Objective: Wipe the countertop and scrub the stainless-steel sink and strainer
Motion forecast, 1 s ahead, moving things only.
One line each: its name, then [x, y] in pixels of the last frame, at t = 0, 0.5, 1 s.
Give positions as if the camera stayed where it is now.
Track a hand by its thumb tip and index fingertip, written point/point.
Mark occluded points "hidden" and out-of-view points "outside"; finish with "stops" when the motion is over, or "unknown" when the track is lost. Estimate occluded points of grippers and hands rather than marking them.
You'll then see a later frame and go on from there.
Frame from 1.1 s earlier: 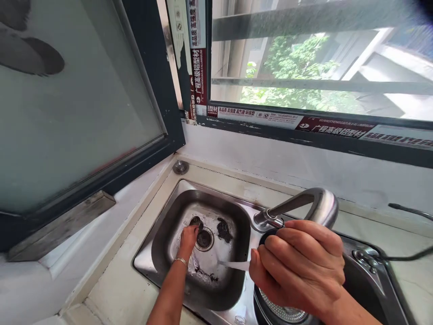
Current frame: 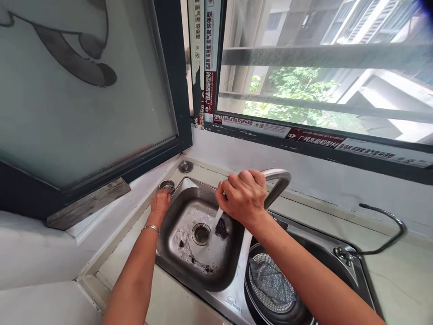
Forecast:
curved stainless-steel faucet: [281, 176] [279, 165] [299, 189]
left hand: [169, 195]/[169, 189] [170, 196]/[170, 187] [174, 214]/[176, 204]
right hand: [223, 183]/[228, 195] [224, 155]/[225, 165] [233, 199]/[238, 208]

